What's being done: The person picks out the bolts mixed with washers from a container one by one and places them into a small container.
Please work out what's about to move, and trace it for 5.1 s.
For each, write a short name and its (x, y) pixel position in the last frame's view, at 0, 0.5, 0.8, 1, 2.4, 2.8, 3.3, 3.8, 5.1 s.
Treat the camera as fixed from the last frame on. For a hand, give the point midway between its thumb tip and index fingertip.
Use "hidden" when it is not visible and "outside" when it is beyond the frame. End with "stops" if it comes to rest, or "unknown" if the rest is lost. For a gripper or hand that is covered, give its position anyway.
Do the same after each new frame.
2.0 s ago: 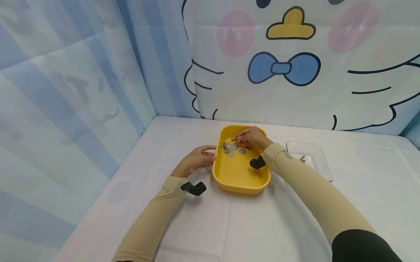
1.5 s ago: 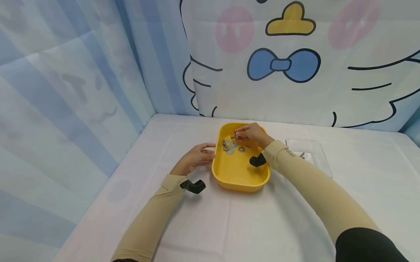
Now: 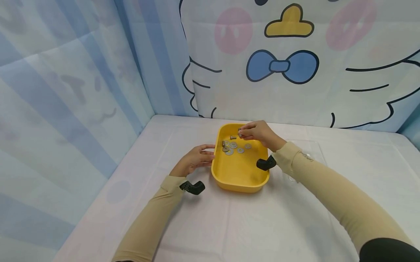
silver bolt: (240, 134) (243, 132) (248, 131) (251, 131) (281, 132) (292, 133) (303, 134) (309, 139) (311, 154)
right hand: (240, 131) (243, 131) (247, 130) (251, 130) (279, 128) (289, 128) (301, 131) (307, 136) (310, 151)

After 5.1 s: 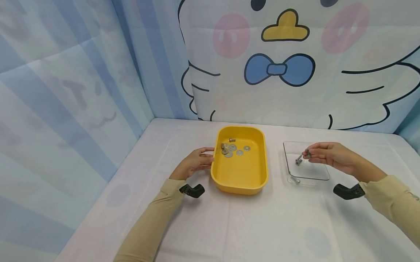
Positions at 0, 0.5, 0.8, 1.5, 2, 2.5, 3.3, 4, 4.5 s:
silver bolt: (308, 154) (291, 158) stops
right hand: (308, 152) (307, 153) (307, 149) (305, 144) (295, 135) (268, 127) (239, 132) (230, 138) (226, 140)

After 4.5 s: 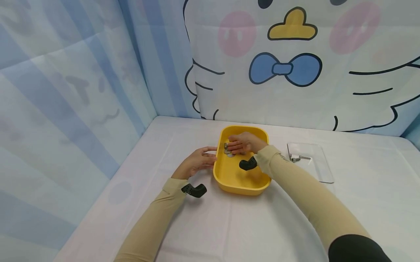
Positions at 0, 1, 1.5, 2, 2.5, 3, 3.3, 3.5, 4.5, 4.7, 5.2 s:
silver bolt: (225, 146) (224, 145) (224, 144) (223, 144) (223, 144) (224, 140) (225, 137) (226, 135) (233, 132) (234, 132) (237, 135)

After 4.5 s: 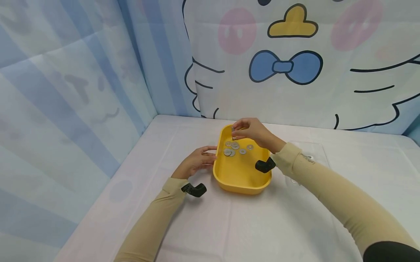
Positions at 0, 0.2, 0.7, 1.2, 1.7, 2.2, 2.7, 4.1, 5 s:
silver bolt: (233, 130) (234, 131) (236, 134) (242, 135) (253, 134) (267, 132) (286, 132) (321, 151) (316, 176)
right hand: (233, 132) (234, 133) (237, 136) (242, 135) (253, 135) (267, 133) (284, 131) (317, 149) (315, 152)

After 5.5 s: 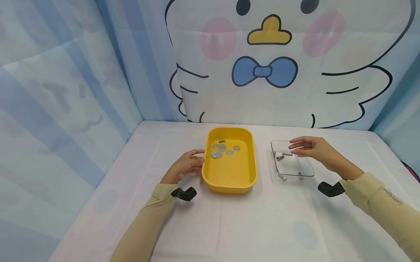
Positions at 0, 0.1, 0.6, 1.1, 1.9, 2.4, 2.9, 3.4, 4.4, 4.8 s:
silver bolt: (222, 141) (222, 141) (222, 141) (222, 141) (222, 141) (221, 141) (216, 142) (216, 142) stops
right hand: (292, 146) (290, 145) (274, 136) (247, 129) (223, 135) (224, 138) (220, 138) (218, 141) (216, 146) (214, 145)

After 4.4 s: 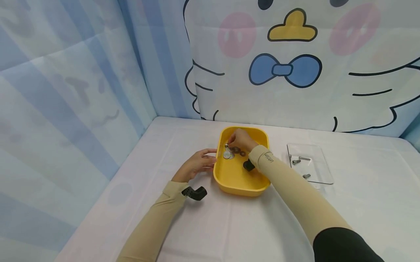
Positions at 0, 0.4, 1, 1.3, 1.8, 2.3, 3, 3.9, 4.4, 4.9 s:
silver bolt: (227, 145) (226, 143) (225, 131) (227, 124) (231, 119) (245, 115) (263, 118) (301, 127) (316, 137) (320, 147)
right hand: (230, 145) (228, 145) (228, 132) (229, 126) (234, 119) (247, 116) (265, 118) (303, 127) (317, 138) (321, 148)

